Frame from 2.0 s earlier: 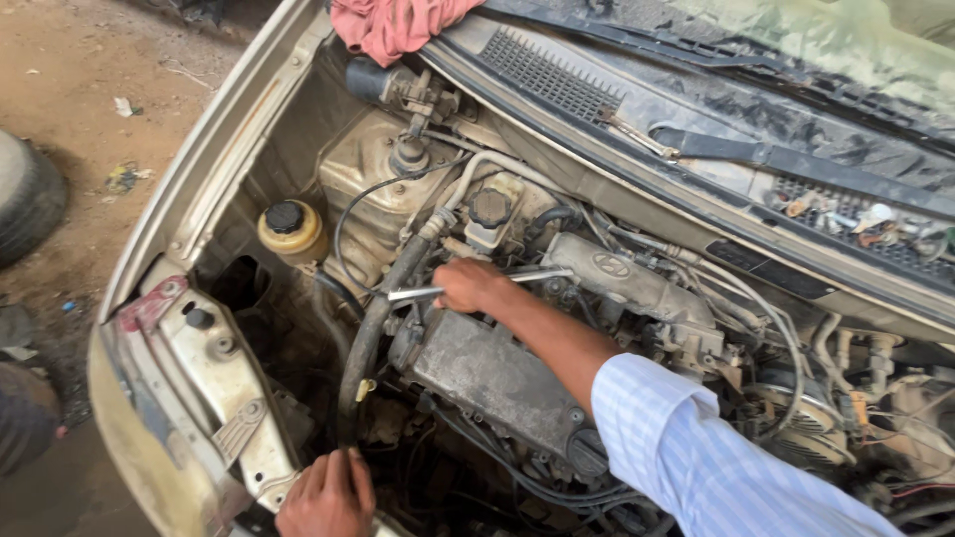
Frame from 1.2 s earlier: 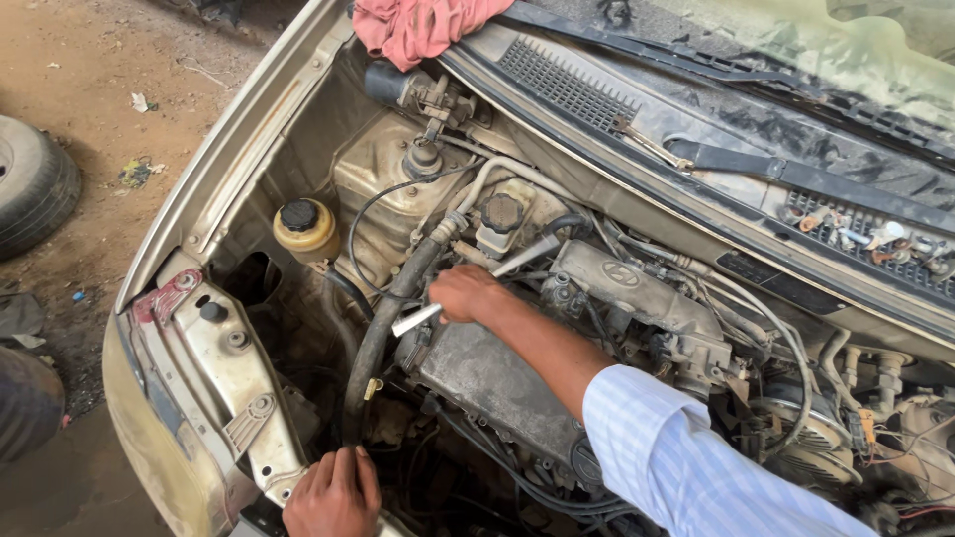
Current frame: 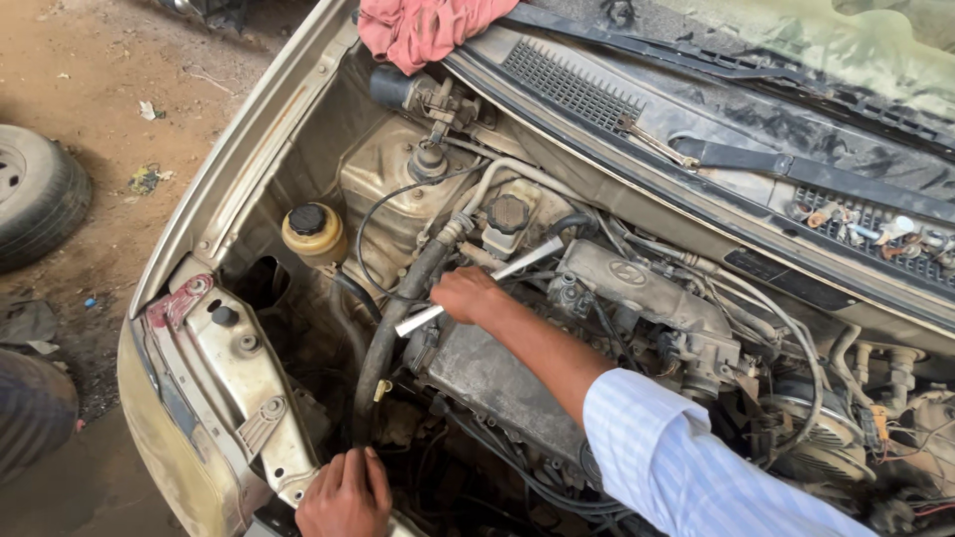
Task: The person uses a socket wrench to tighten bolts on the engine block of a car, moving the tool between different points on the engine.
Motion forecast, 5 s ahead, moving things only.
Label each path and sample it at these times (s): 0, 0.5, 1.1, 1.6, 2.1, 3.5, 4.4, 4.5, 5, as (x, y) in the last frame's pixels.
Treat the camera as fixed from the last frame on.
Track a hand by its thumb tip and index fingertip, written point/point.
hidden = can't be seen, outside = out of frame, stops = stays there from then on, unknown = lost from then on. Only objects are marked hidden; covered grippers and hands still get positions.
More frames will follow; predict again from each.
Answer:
chrome T-handle socket wrench: (477, 288) (489, 285) (491, 286) (491, 288) (501, 280) outside outside outside outside
left hand: (363, 449)/(362, 467) (359, 451)/(359, 471) (363, 456)/(365, 483) (365, 460)/(364, 483) (365, 459)/(367, 473) (430, 457)/(413, 450) outside outside outside
right hand: (457, 303)/(451, 307) (464, 292)/(462, 296) (466, 295)/(459, 298) (459, 302)/(461, 299) (461, 293)/(464, 288) outside outside outside outside

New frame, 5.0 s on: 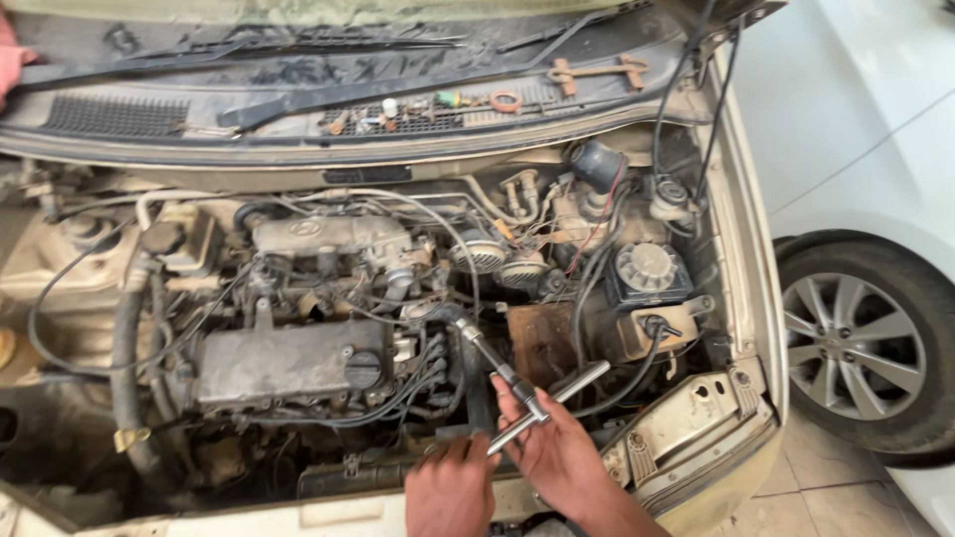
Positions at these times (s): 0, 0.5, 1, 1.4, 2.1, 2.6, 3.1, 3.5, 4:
chrome T-handle socket wrench: (537, 415) (549, 397) (539, 352) (486, 313) (416, 294) (411, 311) (445, 243) (376, 265) (403, 275)
long black throttle cable: (340, 298) (340, 298) (340, 298) (340, 298) (392, 241) (379, 258) (388, 336) (396, 348) (406, 372)
left hand: (491, 462)/(479, 450) (519, 457)/(525, 483) (391, 394)/(389, 381) (391, 310)/(391, 312) (385, 218)/(390, 228) (385, 247)/(361, 247) (380, 320)/(362, 323) (393, 336)/(384, 338) (407, 353)/(403, 361)
right hand: (540, 391)/(500, 382) (542, 387)/(520, 376) (521, 336)/(520, 333) (486, 342)/(482, 338) (425, 313)/(418, 305) (423, 331)/(427, 323) (453, 270)/(457, 266) (382, 279)/(382, 275) (404, 290)/(389, 290)

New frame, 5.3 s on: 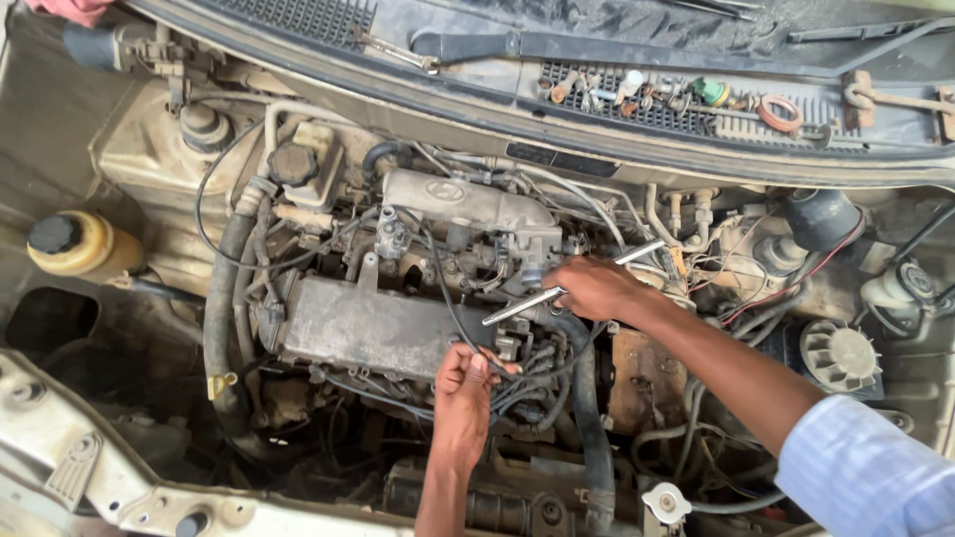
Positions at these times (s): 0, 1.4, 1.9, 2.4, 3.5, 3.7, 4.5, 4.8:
chrome T-handle socket wrench: (571, 283) (542, 294) (517, 312) (535, 295) (517, 308) (513, 308) (514, 293) (521, 300)
long black throttle cable: (477, 352) (385, 411) stops
left hand: (480, 358)/(485, 366) (398, 455)/(374, 448) (459, 365)/(435, 325) (466, 324)/(469, 316) (453, 314)/(465, 299) (447, 314)/(463, 298) (459, 328)/(474, 301) (499, 321)/(492, 318)
right hand: (554, 301)/(536, 287) (536, 308)/(517, 293) (533, 315)/(495, 317) (520, 308)/(495, 300) (499, 325)/(489, 305) (496, 320)/(487, 303) (616, 314)/(615, 298) (604, 317)/(614, 297)

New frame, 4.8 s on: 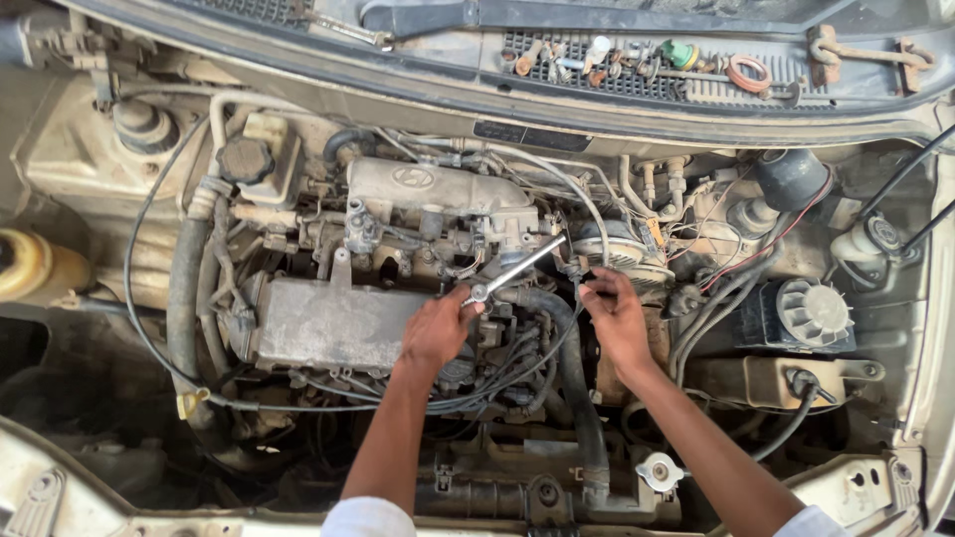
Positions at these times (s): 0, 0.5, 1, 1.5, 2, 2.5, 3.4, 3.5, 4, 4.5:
chrome T-handle socket wrench: (498, 282) (510, 287) (516, 307) (509, 303) (529, 301) (511, 310) (535, 294) (530, 290) (522, 287) (521, 293)
left hand: (477, 306)/(470, 303) (496, 311)/(481, 294) (506, 343)/(489, 322) (492, 341)/(476, 329) (506, 336)/(495, 324) (474, 325)/(483, 300) (512, 298)/(515, 279) (506, 300)/(509, 283) (504, 296)/(510, 280) (504, 299)/(506, 296)
right hand: (585, 291)/(594, 269) (548, 284)/(571, 246) (565, 278)/(562, 258) (597, 260)/(584, 250) (562, 331)/(542, 334) (613, 322)/(588, 325) (596, 338)/(580, 325) (594, 337)/(578, 325) (599, 311)/(586, 299) (580, 309)/(572, 303)

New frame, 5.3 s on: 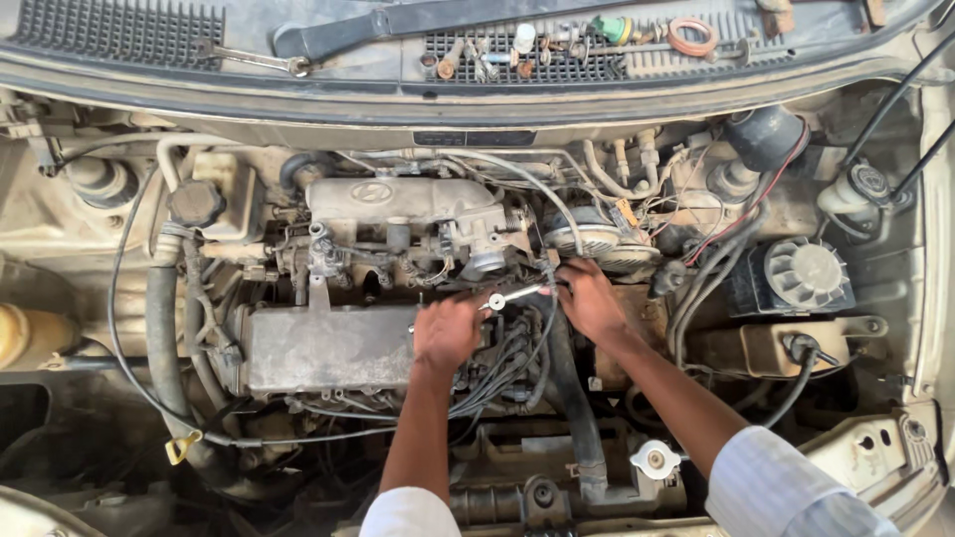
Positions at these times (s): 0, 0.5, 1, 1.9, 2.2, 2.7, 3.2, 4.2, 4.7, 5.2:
chrome T-handle socket wrench: (497, 300) (493, 299) (498, 297) (492, 287) (496, 288) (497, 285) (485, 289) (484, 287) (479, 290) (489, 293)
left hand: (479, 314)/(494, 286) (477, 310)/(490, 288) (476, 312)/(495, 284) (467, 295)/(481, 283) (473, 299)/(482, 289) (470, 294)/(485, 280) (461, 294)/(474, 281) (469, 282)/(475, 276) (467, 301)/(475, 288) (471, 300)/(477, 288)

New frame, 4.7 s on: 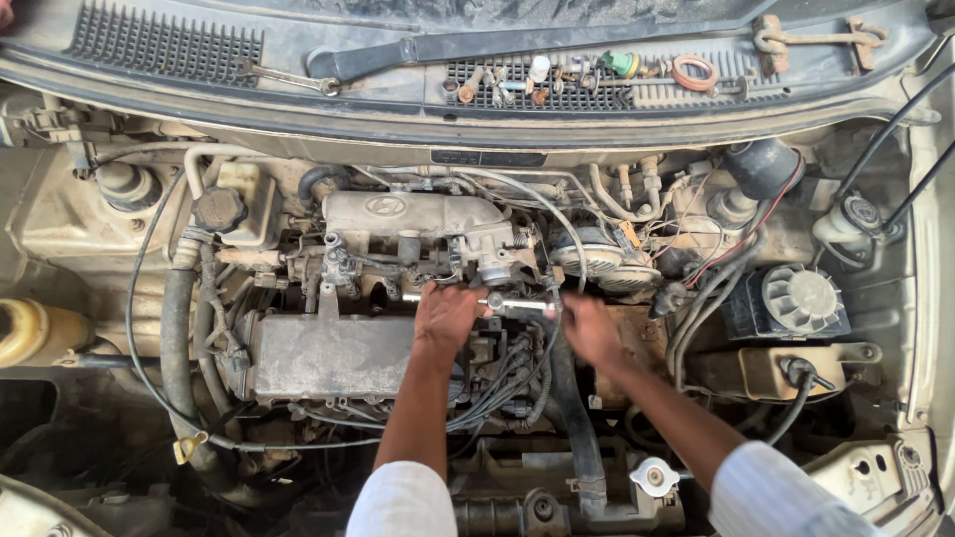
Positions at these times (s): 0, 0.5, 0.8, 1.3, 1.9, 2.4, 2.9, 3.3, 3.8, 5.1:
chrome T-handle socket wrench: (492, 301) (501, 305) (503, 304) (498, 310) (499, 303) (500, 308) (497, 310) (501, 321) (493, 310) (493, 297)
right hand: (558, 316)/(555, 309) (567, 314)/(558, 313) (569, 310)/(565, 315) (572, 322)/(562, 319) (569, 299)/(567, 300) (567, 316)/(567, 322) (566, 321)/(565, 323) (559, 344)/(562, 342) (561, 332)/(564, 327) (566, 289)/(567, 283)

